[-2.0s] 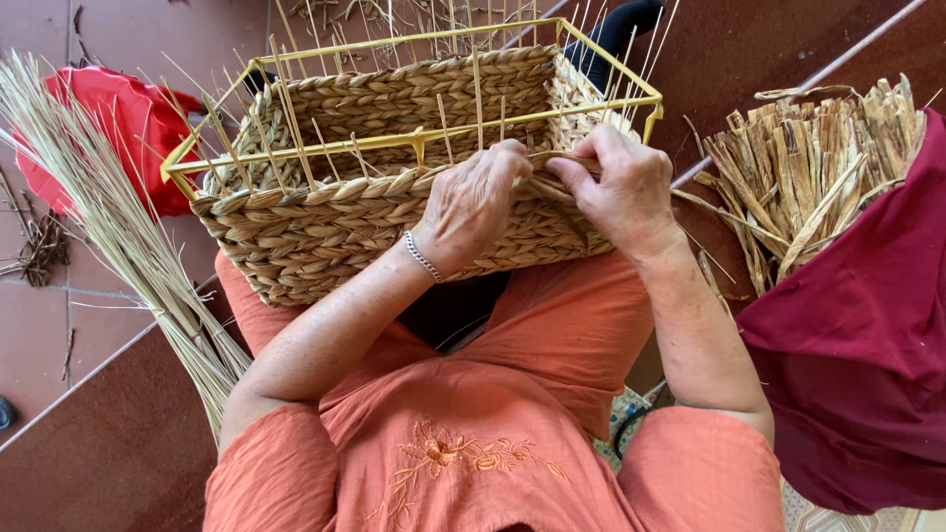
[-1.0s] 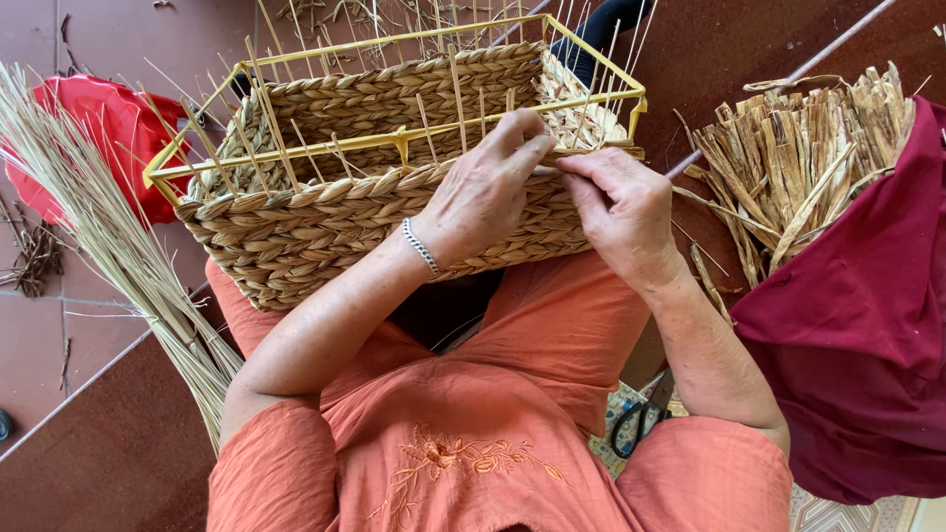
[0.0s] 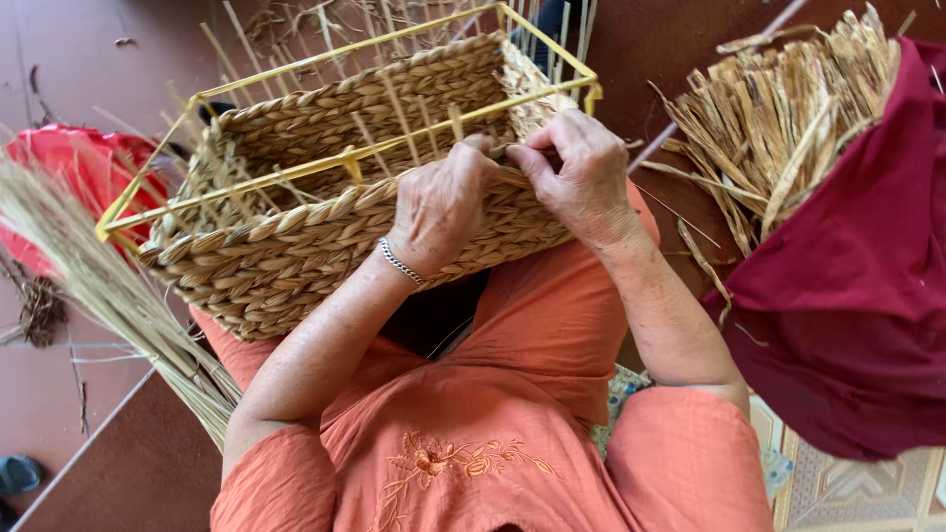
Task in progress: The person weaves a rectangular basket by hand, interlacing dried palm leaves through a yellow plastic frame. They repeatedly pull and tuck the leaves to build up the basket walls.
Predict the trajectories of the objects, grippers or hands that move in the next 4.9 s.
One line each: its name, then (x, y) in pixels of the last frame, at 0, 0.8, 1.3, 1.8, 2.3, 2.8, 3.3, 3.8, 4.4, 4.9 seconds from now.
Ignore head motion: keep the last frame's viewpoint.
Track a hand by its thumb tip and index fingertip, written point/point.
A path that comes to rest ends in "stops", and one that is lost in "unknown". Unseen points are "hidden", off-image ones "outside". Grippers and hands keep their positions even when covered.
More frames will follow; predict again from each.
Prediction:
woven basket with yellow frame: (362, 177) (370, 197) (362, 181) (361, 174) stops
dried palm leaf strip: hidden hidden hidden (640, 161) (631, 144) (605, 136) hidden hidden hidden hidden
left hand: (489, 174)/(485, 165) (478, 178)/(473, 172) (486, 176)/(488, 169) (483, 188)/(489, 178) (489, 155)/(490, 156) (489, 139)/(474, 66) (494, 141)/(497, 79) (503, 144)/(518, 100) (523, 157)/(527, 121) (524, 130)/(515, 85)
right hand: (507, 147)/(534, 149) (697, 119)/(701, 125) (688, 97)/(693, 100) (515, 164)/(540, 157) (507, 151)/(533, 153) (533, 178)/(544, 173) (547, 131)/(573, 119) (572, 132)/(587, 117) (561, 125)/(583, 108) (562, 152)/(598, 136)

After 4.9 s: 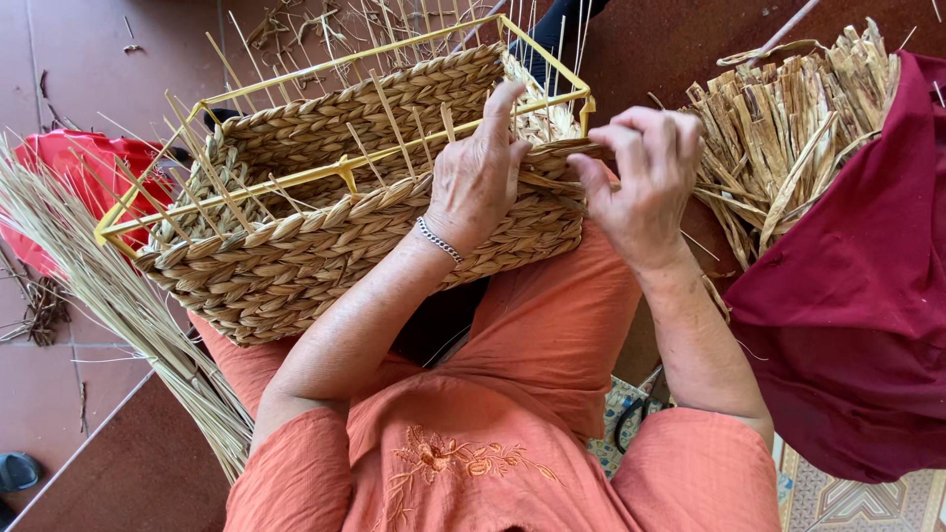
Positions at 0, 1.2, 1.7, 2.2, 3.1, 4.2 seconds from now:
woven basket with yellow frame: (355, 185) (356, 186) (381, 214) (383, 204) (355, 186) (353, 185)
dried palm leaf strip: hidden hidden hidden (786, 115) (676, 155) (711, 95)
left hand: (523, 143)/(513, 98) (542, 174)/(540, 167) (529, 162)/(519, 130) (529, 172)/(528, 155) (531, 164)/(529, 161) (544, 142)/(546, 125)
right hand: (560, 165)/(596, 150) (559, 145)/(577, 127) (673, 144)/(676, 149) (783, 116)/(779, 120) (540, 153)/(570, 153) (631, 126)/(634, 119)

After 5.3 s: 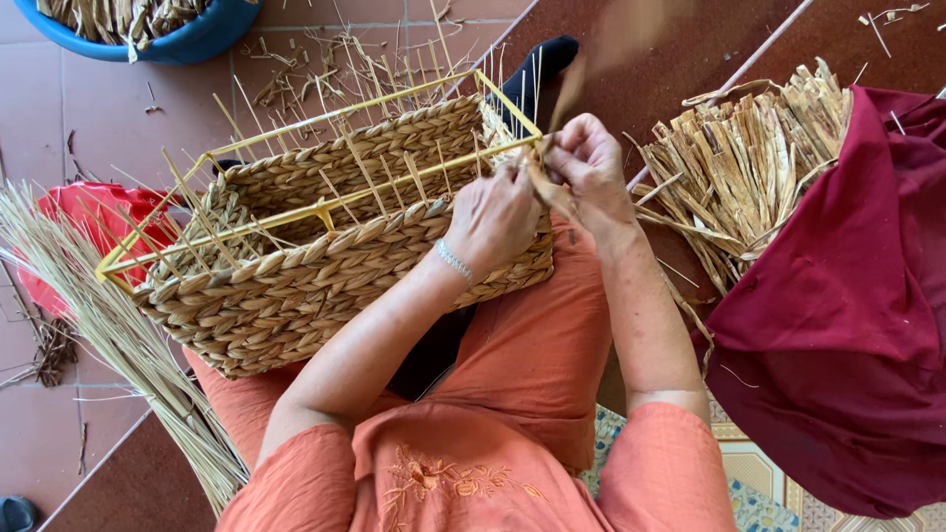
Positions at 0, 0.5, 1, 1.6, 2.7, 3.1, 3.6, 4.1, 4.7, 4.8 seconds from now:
woven basket with yellow frame: (337, 229) (344, 226) (337, 230) (336, 228) (346, 222) (307, 201) (362, 123) (341, 131) (303, 106) (314, 104)
dried palm leaf strip: (566, 100) (439, 164) (597, 126) (607, 162) hidden hidden hidden hidden hidden hidden
left hand: (518, 208)/(522, 171) (453, 290)/(460, 274) (518, 215)/(531, 168) (520, 187)/(520, 181) (559, 152)/(542, 169) (504, 105)/(496, 129) (206, 151)/(217, 163) (236, 201)/(242, 207) (217, 167)/(192, 167) (228, 156)/(227, 156)
right hand: (548, 146)/(563, 144) (552, 151)/(546, 153) (651, 129)/(631, 127) (586, 218)/(578, 227) (570, 162)/(572, 176) (570, 125)/(570, 119) (501, 168)/(535, 100) (477, 185)/(483, 133) (318, 177)/(316, 129) (316, 174)/(305, 135)

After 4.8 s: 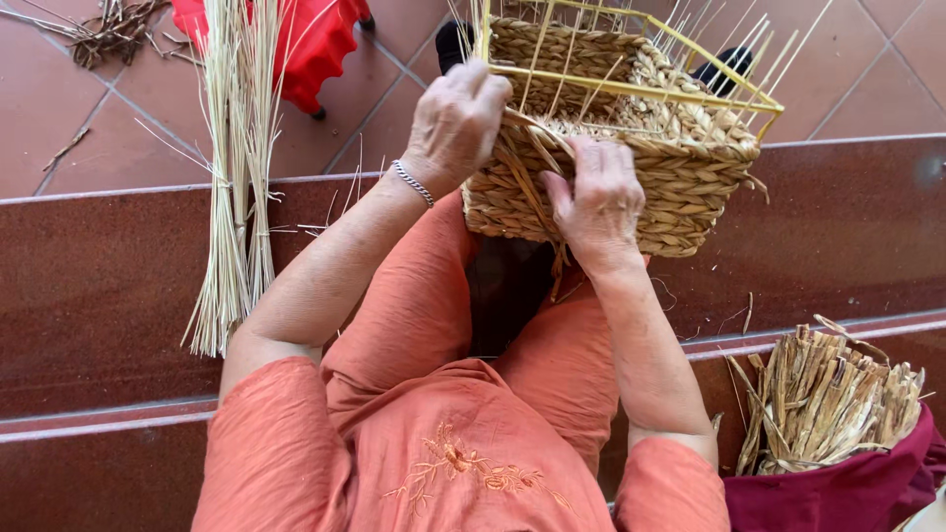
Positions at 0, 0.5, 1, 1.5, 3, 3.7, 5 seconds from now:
woven basket with yellow frame: (609, 130) (607, 122) (609, 124) (602, 163) (600, 130) (596, 125) (598, 120)
dried palm leaf strip: hidden hidden hidden hidden (658, 202) (641, 167) hidden
left hand: (497, 94)/(498, 94) (512, 144)/(540, 107) (510, 132)/(514, 119) (499, 115)/(504, 107) (481, 131)/(483, 128) (492, 125)/(494, 126) (534, 126)/(547, 98)
right hand: (548, 172)/(573, 141) (555, 132)/(563, 116) (551, 129)/(578, 128) (591, 186)/(606, 195) (548, 153)/(556, 147) (510, 122)/(526, 129) (569, 118)/(575, 130)

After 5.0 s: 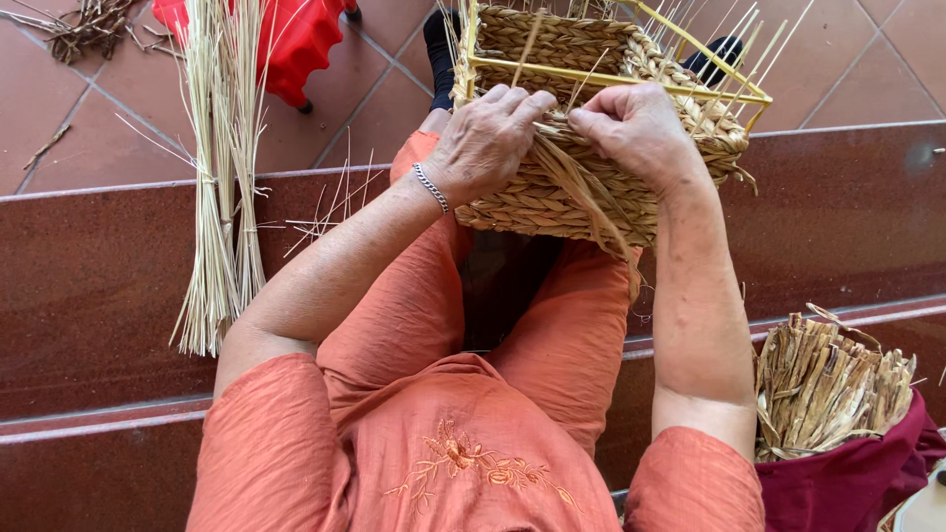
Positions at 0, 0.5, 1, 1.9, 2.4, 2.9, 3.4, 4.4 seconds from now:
woven basket with yellow frame: (599, 118) (599, 127) (598, 127) (598, 128) (594, 132) (596, 129) (596, 132) (586, 147)
left hand: (535, 125)/(548, 96) (528, 107)/(534, 86) (549, 113)/(559, 102) (569, 129)/(578, 105) (543, 123)/(543, 115) (558, 109)/(565, 96) (558, 172)/(588, 135) (568, 133)/(580, 114)
right hand: (570, 116)/(576, 128) (559, 136)/(581, 141) (559, 184)/(582, 176) (617, 118)/(621, 117) (570, 140)/(596, 148) (569, 178)/(590, 151) (588, 134)/(595, 132) (688, 208)/(704, 207)

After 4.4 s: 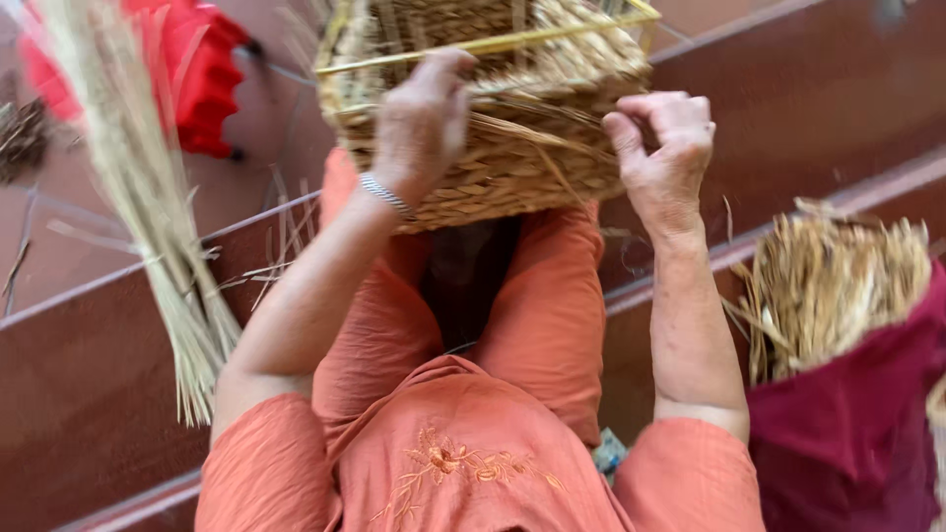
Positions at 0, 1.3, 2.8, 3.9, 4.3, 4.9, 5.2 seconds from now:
woven basket with yellow frame: (485, 96) (479, 119) (483, 76) (482, 66) (482, 68) (490, 70) (490, 70)
dried palm leaf strip: hidden (777, 171) (540, 143) (505, 12) (468, 13) (463, 13) (483, 3)
left hand: (463, 87)/(464, 63) (432, 107)/(433, 77) (466, 83)/(469, 64) (452, 107)/(465, 91) outside (486, 97)/(505, 97) (487, 106)/(499, 105)
right hand: (611, 125)/(627, 119) (780, 170)/(779, 168) (587, 185)/(584, 164) (497, 106)/(484, 106) (498, 114)/(484, 108) (498, 114)/(487, 99) (513, 111)/(494, 101)

